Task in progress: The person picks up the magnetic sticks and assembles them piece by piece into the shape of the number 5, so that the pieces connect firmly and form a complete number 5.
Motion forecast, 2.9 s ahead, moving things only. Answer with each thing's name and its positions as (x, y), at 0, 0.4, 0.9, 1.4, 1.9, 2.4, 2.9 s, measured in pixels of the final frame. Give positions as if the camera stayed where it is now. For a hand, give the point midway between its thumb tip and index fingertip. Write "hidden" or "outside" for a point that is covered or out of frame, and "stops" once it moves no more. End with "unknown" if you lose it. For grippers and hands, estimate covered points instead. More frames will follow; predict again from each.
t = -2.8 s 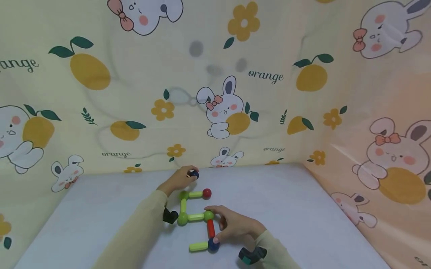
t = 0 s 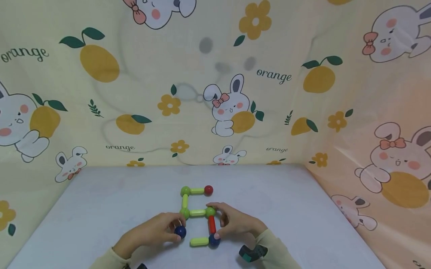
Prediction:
dark blue magnetic ball: (180, 232) (182, 236) (182, 238) (183, 240) stops
left hand: (188, 234) (189, 238) (189, 240) (191, 242) stops

